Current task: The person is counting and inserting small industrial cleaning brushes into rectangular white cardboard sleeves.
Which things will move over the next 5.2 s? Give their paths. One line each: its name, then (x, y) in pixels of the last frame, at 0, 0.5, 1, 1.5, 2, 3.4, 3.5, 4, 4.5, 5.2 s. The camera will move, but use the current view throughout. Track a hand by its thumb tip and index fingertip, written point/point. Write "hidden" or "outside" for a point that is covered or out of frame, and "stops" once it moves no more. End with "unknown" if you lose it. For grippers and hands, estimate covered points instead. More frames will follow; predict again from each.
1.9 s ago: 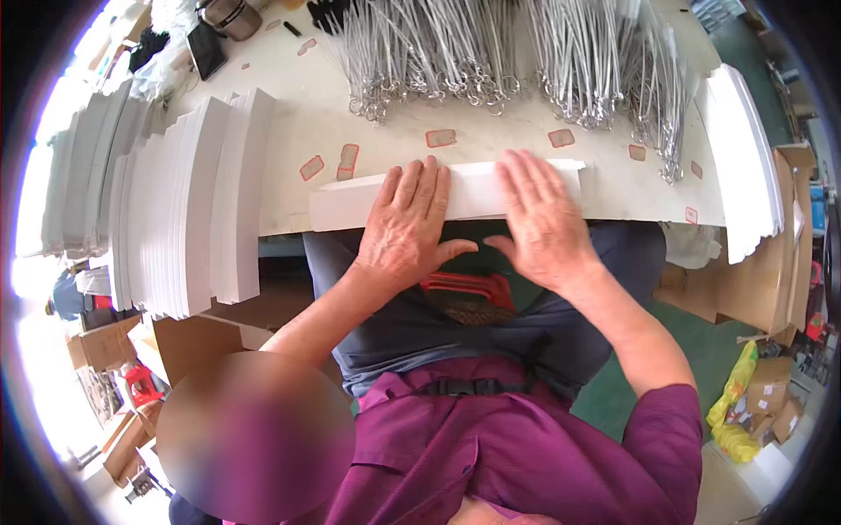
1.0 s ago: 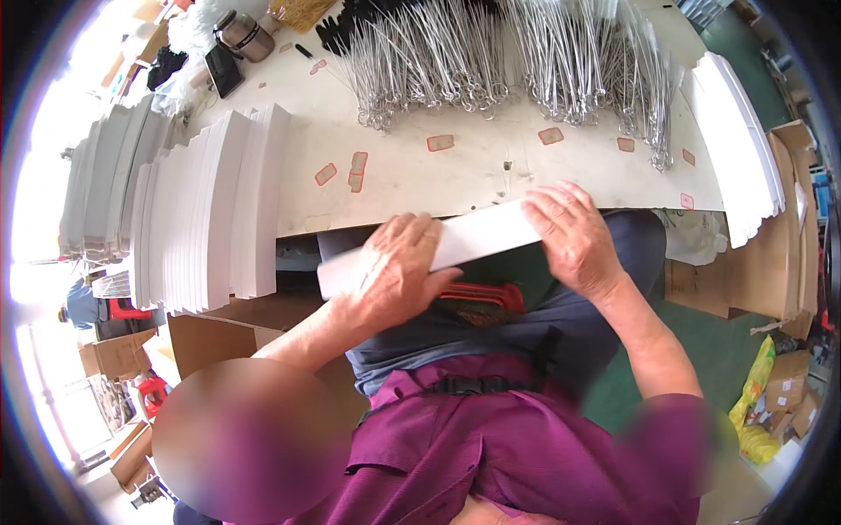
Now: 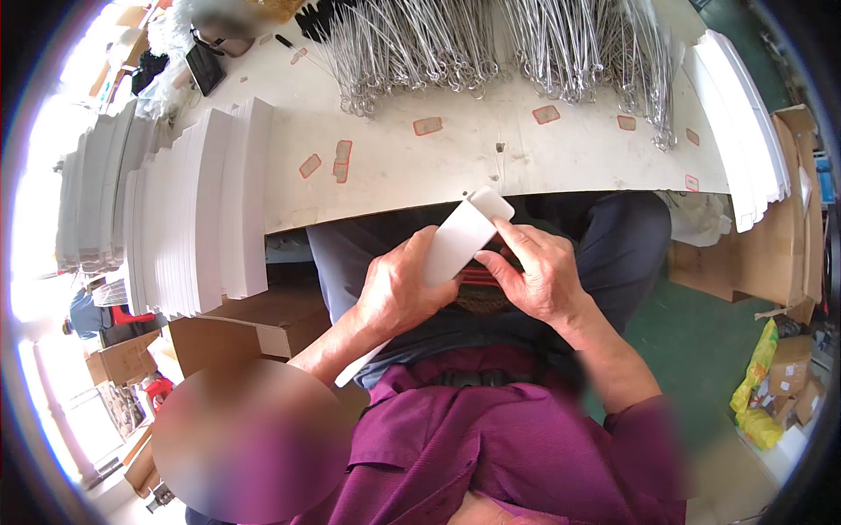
white cardboard sleeve box: (434, 269) (438, 289) (438, 298) (437, 300) (451, 289) (455, 284) (456, 283) (440, 274) (422, 180) (422, 180)
left hand: (452, 277)/(438, 235) (468, 282)/(462, 218) (472, 288)/(472, 239) (481, 286)/(470, 235) (480, 281)/(464, 225) (468, 284)/(455, 234) (469, 284)/(458, 235) (468, 275)/(453, 219) (402, 209)/(391, 161) (352, 108)/(351, 104)
right hand: (485, 255)/(498, 220) (479, 268)/(478, 267) (480, 274)/(482, 265) (479, 265)/(482, 229) (473, 249)/(476, 246) (457, 278)/(465, 230) (458, 279)/(466, 232) (483, 237)/(483, 203) (548, 158)/(557, 130) (550, 156)/(559, 141)

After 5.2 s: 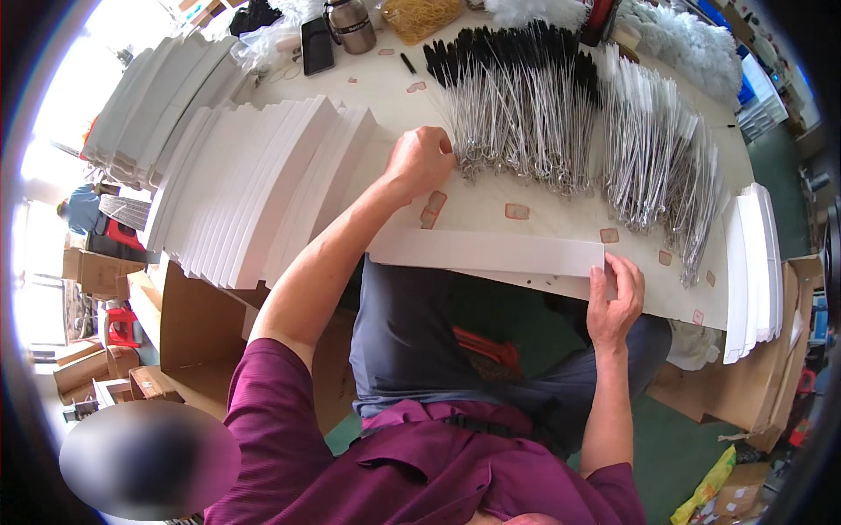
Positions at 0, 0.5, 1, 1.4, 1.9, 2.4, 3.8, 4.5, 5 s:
bunch of wire cleaning brushes: (449, 115) (435, 102) (435, 96) (431, 74) (404, 64) (601, 203) (705, 279) (679, 267) (696, 253)
left hand: (448, 160)/(445, 154) (429, 139)/(430, 146) (426, 128)/(431, 136) (424, 104)/(426, 113) (368, 104)/(380, 116) (521, 271)/(521, 279) (605, 303)/(598, 300) (666, 260)/(667, 248) (681, 235)/(675, 232)
right hand: (598, 268)/(609, 257) (601, 268)/(609, 258) (601, 227)/(609, 209) (454, 165)/(464, 126) (459, 136)/(466, 123) (627, 183)/(595, 167) (705, 272)/(692, 273) (679, 260)/(671, 257) (702, 244)/(688, 244)

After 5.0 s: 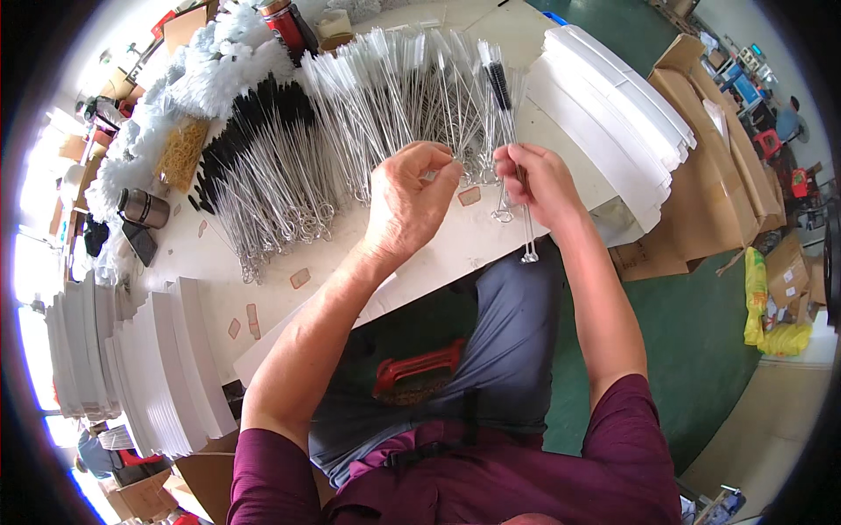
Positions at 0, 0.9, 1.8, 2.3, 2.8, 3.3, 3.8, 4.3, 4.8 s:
white cardboard sleeve box: (310, 312) (310, 312) (310, 312) (310, 312) (310, 312) (321, 319) (183, 295) (188, 303) (206, 305)
bunch of wire cleaning brushes: (513, 157) (506, 151) (348, 328) (358, 315) (379, 300) (406, 288) (394, 297) (378, 353) (381, 353)
left hand: (454, 168)/(450, 170) (139, 168)/(165, 180) (246, 270)/(248, 276) (254, 270)/(255, 274) (315, 330)/(298, 303) (313, 347)/(284, 312) (209, 316)/(217, 301) (183, 299)/(199, 273) (203, 302)/(226, 275)
right hand: (511, 144)/(497, 157) (501, 127)/(489, 138) (363, 311)/(367, 335) (387, 319)/(385, 335) (393, 307)/(394, 323) (417, 297)/(417, 315) (405, 314)/(410, 330) (391, 361)/(400, 371) (384, 361)/(398, 372)

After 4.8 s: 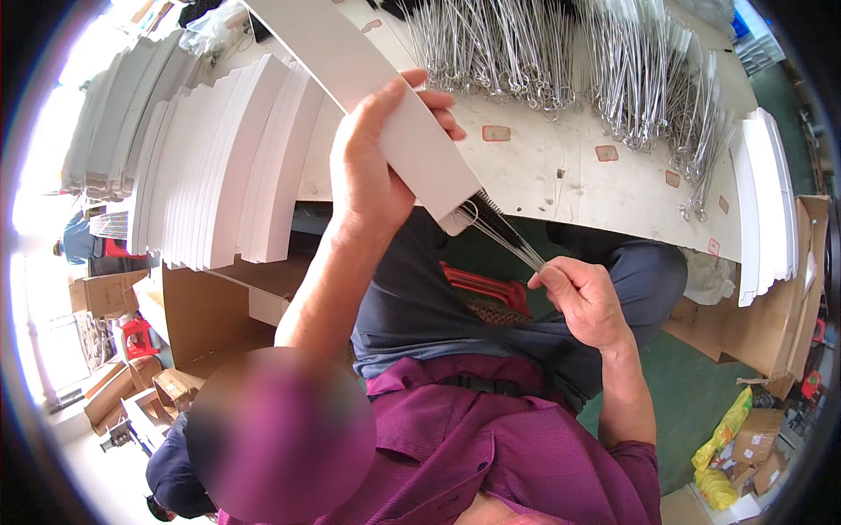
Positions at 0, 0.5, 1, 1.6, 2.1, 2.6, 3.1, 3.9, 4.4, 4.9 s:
white cardboard sleeve box: (368, 92) (403, 122) (422, 158) (432, 182) (405, 255) (406, 277) (422, 271) (433, 270) (440, 271) (447, 275)
bunch of wire cleaning brushes: (536, 260) (533, 247) (548, 258) (554, 269) (536, 282) (540, 270) (547, 258) (520, 250) (522, 243) hidden
left hand: (390, 81)/(424, 75) (439, 130)/(469, 127) (488, 203)/(497, 201) (499, 298)/(523, 247) (476, 300)/(501, 258) (483, 302)/(496, 260) (480, 284)/(486, 242) (477, 276)/(477, 233) (483, 277)/(482, 230) (480, 284)/(480, 234)
right hand: (542, 270)/(535, 287) (530, 255)/(525, 241) (508, 271)/(514, 242) (521, 283)/(531, 259) (503, 302)/(515, 274) (501, 278)/(522, 253) (587, 215)/(598, 221) (541, 240)/(537, 228) (533, 243)/(536, 219) (499, 279)/(509, 238)

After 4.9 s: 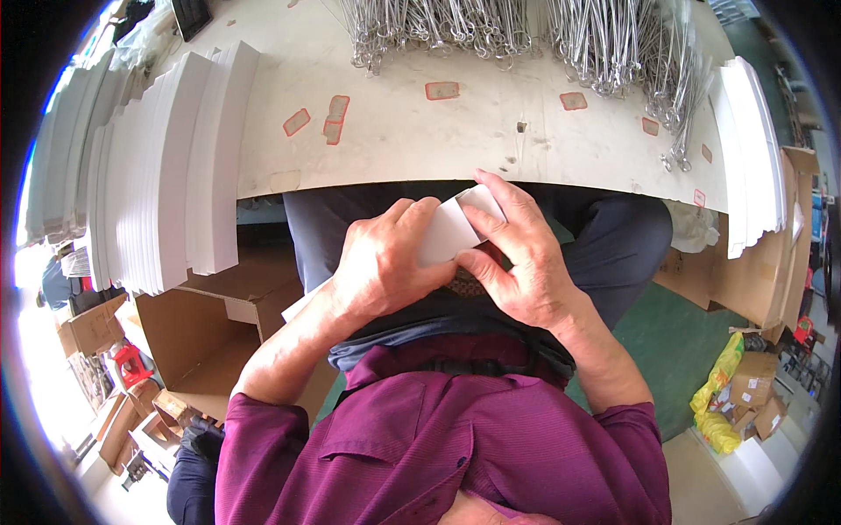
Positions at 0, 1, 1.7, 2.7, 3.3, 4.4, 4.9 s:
white cardboard sleeve box: (407, 253) (421, 256) (423, 258) (424, 261) (426, 264) (417, 267) (405, 265)
left hand: (446, 257)/(439, 203) (463, 260)/(459, 189) (461, 261)/(462, 187) (465, 260)/(466, 204) (464, 265)/(462, 211) (460, 269)/(448, 213) (458, 269)/(453, 214)
right hand: (465, 252)/(471, 204) (498, 239)/(495, 187) (499, 232)/(485, 215) (488, 232)/(484, 226) (484, 237)/(478, 213) (475, 222)/(476, 216) (486, 222)/(486, 227)

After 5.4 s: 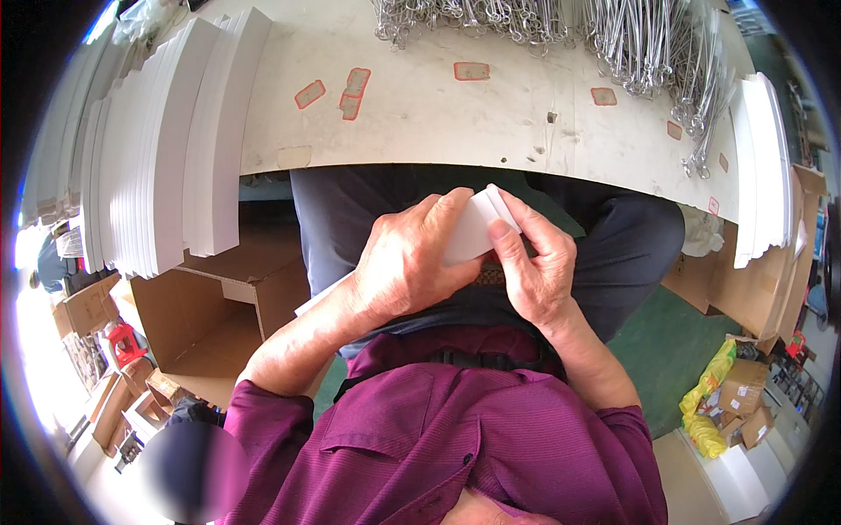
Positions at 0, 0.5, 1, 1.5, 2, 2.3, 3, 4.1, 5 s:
white cardboard sleeve box: (420, 249) (422, 251) (417, 250) (454, 241) (320, 187) (166, 185) (98, 171) stops
left hand: (471, 254)/(468, 195) (471, 253)/(469, 194) (471, 251)/(462, 191) (448, 261)/(441, 226) (322, 208)/(303, 178) (179, 176)/(164, 161) (106, 175)/(98, 174) (111, 176)/(89, 188) (92, 167)/(70, 172)
right hand: (492, 222)/(495, 194) (479, 234)/(492, 184) (468, 238)/(482, 188) (542, 200)/(545, 156) (567, 162)/(558, 141) (585, 147)/(574, 131) (589, 131)/(578, 125) (587, 135)/(578, 130) (571, 150)/(567, 143)

